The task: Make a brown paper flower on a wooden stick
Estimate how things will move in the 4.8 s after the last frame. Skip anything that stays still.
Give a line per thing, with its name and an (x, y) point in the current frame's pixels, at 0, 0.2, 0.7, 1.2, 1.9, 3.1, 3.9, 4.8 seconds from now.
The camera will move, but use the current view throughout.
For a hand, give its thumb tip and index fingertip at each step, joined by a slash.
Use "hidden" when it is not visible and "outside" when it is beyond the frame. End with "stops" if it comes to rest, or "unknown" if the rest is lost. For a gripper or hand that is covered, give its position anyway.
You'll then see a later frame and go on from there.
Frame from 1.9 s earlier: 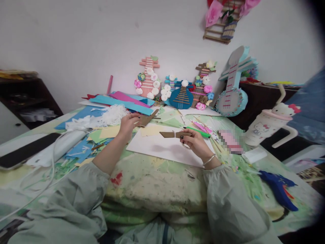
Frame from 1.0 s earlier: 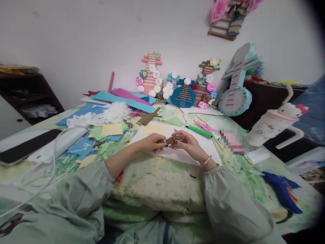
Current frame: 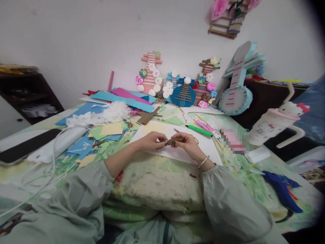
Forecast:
folded brown paper flower tied with white string: (170, 142) (170, 143) (168, 145) (168, 144) (168, 145) (166, 153) (166, 154) (164, 146)
left hand: (166, 144)/(167, 145) (165, 144)/(168, 145) (167, 143)/(167, 145) (167, 140)/(166, 144) (167, 137)/(166, 141) (166, 137)/(162, 139) (168, 139)/(163, 143) (164, 132)/(162, 134)
right hand: (173, 143)/(172, 138) (173, 144)/(172, 140) (171, 144)/(169, 145) (173, 142)/(170, 144) (175, 141)/(171, 142) (171, 149)/(171, 150) (170, 148)/(171, 148) (188, 140)/(191, 142)

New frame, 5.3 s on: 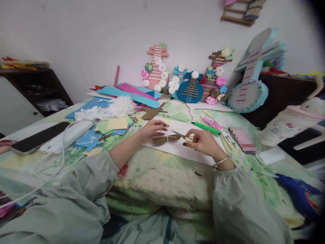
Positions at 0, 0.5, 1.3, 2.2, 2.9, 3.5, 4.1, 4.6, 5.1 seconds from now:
folded brown paper flower tied with white string: (167, 138) (167, 138) (168, 140) (169, 128) (169, 129) (171, 130) (174, 136) (178, 136) (174, 139)
gold-handled scissors: (185, 138) (182, 141) (185, 136) (184, 137) (183, 138) (192, 132) stops
left hand: (169, 126)/(167, 127) (170, 126)/(168, 127) (147, 119)/(144, 112) (169, 133)/(165, 133) (169, 133)/(166, 133) (166, 132)/(167, 133) (174, 141)/(177, 138) (174, 138)/(180, 138) (171, 140)/(175, 142)
right hand: (185, 143)/(187, 139) (181, 145)/(185, 142) (184, 141)/(188, 139) (181, 141)/(184, 138) (180, 141)/(183, 139) (195, 133)/(194, 130) (179, 137)/(179, 135) (180, 138)/(179, 140) (174, 144)/(176, 141)

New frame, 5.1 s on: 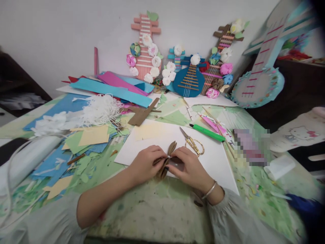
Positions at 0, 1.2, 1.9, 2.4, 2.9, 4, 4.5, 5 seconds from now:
folded brown paper flower tied with white string: (168, 159) (168, 163) (168, 165) (167, 167) (167, 171) (167, 165) stops
left hand: (164, 160)/(169, 161) (165, 163)/(165, 163) (166, 165)/(173, 160) (166, 168)/(167, 163) (164, 163)/(164, 167) (165, 166)/(164, 164) (165, 163)/(166, 161) (163, 163)/(164, 166)
right hand: (167, 166)/(170, 160) (171, 169)/(172, 165) (172, 164)/(170, 164) (171, 166)/(168, 166) (171, 168)/(166, 167) (171, 165)/(168, 165) (171, 164)/(170, 164) (170, 163)/(169, 163)

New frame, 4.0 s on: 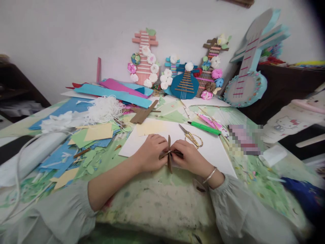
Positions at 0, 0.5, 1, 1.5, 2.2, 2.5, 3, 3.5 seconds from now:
folded brown paper flower tied with white string: (169, 153) (169, 152) (169, 154) (170, 148) (172, 147) (173, 147) (167, 146) (171, 148)
left hand: (167, 155)/(167, 154) (167, 153)/(168, 152) (166, 153)/(167, 156) (163, 149)/(165, 149) (161, 151)/(162, 149) (160, 150)/(168, 148) (163, 149)/(167, 149) (163, 148)/(164, 150)
right hand: (173, 154)/(170, 155) (173, 154)/(172, 154) (172, 154)/(171, 154) (175, 149)/(173, 150) (177, 146)/(173, 143) (178, 144)/(173, 144) (167, 153)/(164, 148) (172, 145)/(169, 147)

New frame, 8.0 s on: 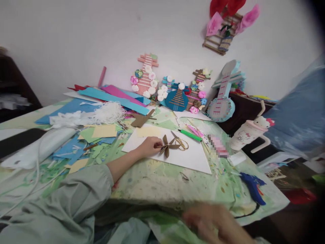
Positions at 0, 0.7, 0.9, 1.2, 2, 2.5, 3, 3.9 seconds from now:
folded brown paper flower tied with white string: (167, 146) (166, 147) (167, 143) (165, 147) (164, 148) (163, 138) (162, 140) (161, 141)
left hand: (161, 148)/(161, 149) (163, 148)/(159, 149) (161, 137)/(158, 138) (163, 141)/(160, 143) (162, 144)/(162, 143) (160, 137)/(158, 136) (156, 141)/(157, 140) (157, 139)/(156, 131)

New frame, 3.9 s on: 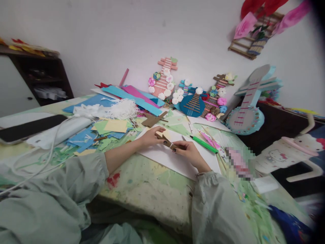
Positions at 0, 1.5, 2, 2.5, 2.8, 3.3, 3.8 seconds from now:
left hand: (166, 142)/(167, 133) (162, 140)/(164, 134) (162, 139)/(166, 130) (163, 144)/(163, 143) (169, 155)/(165, 147) (165, 154)/(168, 150) (162, 152)/(168, 147)
right hand: (174, 150)/(171, 145) (182, 147)/(180, 139) (175, 149)/(172, 145) (171, 152)/(167, 146) (170, 152)/(166, 144) (174, 151)/(166, 145) (174, 151)/(167, 147)

